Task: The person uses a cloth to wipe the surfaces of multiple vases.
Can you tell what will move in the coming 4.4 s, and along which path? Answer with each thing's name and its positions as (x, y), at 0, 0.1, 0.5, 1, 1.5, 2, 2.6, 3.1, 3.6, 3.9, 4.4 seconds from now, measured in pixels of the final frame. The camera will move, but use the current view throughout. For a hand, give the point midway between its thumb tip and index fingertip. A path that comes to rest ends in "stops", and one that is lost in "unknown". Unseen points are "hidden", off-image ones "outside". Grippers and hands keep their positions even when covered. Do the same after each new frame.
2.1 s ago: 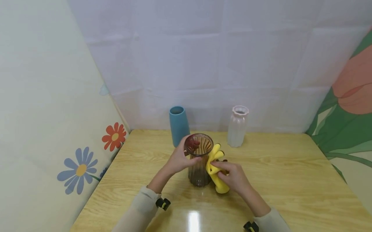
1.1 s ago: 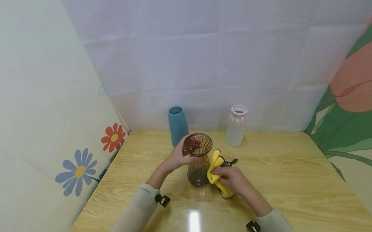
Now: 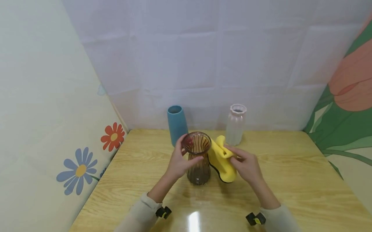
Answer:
yellow cleaning cloth: (223, 160) (220, 156) (215, 155) (214, 157) (212, 162) (213, 166) (214, 171) (216, 174) (217, 175) (222, 173) (218, 154)
right hand: (221, 152) (221, 149) (211, 151) (209, 154) (205, 161) (205, 166) (204, 173) (206, 178) (206, 180) (215, 165) (217, 148)

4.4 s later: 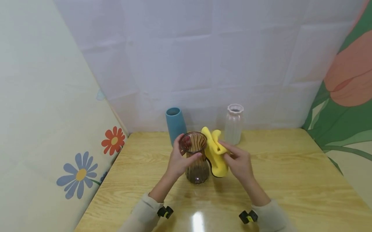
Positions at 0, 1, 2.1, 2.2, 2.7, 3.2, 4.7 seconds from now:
yellow cleaning cloth: (216, 153) (209, 158) (209, 164) (209, 164) (212, 168) (215, 171) (210, 151)
right hand: (215, 148) (204, 158) (201, 166) (201, 167) (203, 171) (204, 177) (205, 150)

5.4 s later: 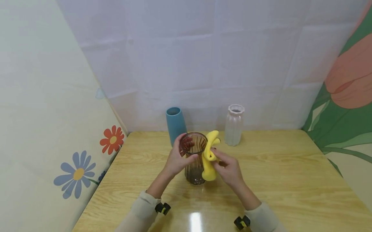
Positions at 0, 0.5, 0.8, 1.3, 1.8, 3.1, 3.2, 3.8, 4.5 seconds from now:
yellow cleaning cloth: (209, 155) (209, 161) (210, 164) (212, 169) (214, 172) (217, 151) (215, 150) (211, 154) (210, 159)
right hand: (205, 156) (203, 161) (203, 164) (204, 169) (204, 174) (219, 147) (215, 147) (207, 154) (205, 160)

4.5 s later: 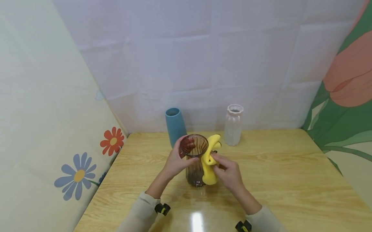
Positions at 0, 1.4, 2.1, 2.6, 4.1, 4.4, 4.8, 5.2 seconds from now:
yellow cleaning cloth: (209, 159) (213, 170) (215, 174) (216, 176) (211, 153) (209, 156) (209, 158) (208, 164)
right hand: (205, 160) (203, 171) (205, 178) (207, 181) (207, 153) (205, 157) (204, 160) (199, 166)

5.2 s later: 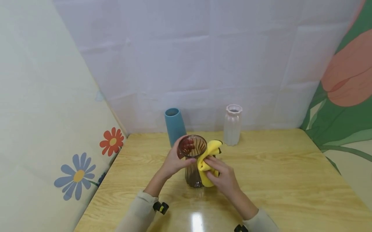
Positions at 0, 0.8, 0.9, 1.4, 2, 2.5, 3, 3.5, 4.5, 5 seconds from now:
ribbed purple glass vase: (193, 163) (193, 164) (193, 163) (194, 163) (195, 163) (195, 163) (196, 160) (198, 156) (200, 148) (201, 143)
yellow cleaning cloth: (208, 163) (208, 166) (208, 166) (210, 170) (213, 173) (215, 175) (221, 170) (225, 166) (237, 158) (246, 152)
left hand: (186, 146) (186, 146) (186, 146) (186, 146) (186, 146) (185, 146) (187, 143) (188, 140) (190, 132) (192, 128)
right hand: (199, 166) (199, 169) (200, 170) (201, 173) (203, 178) (206, 182) (216, 167) (225, 160) (239, 151) (248, 146)

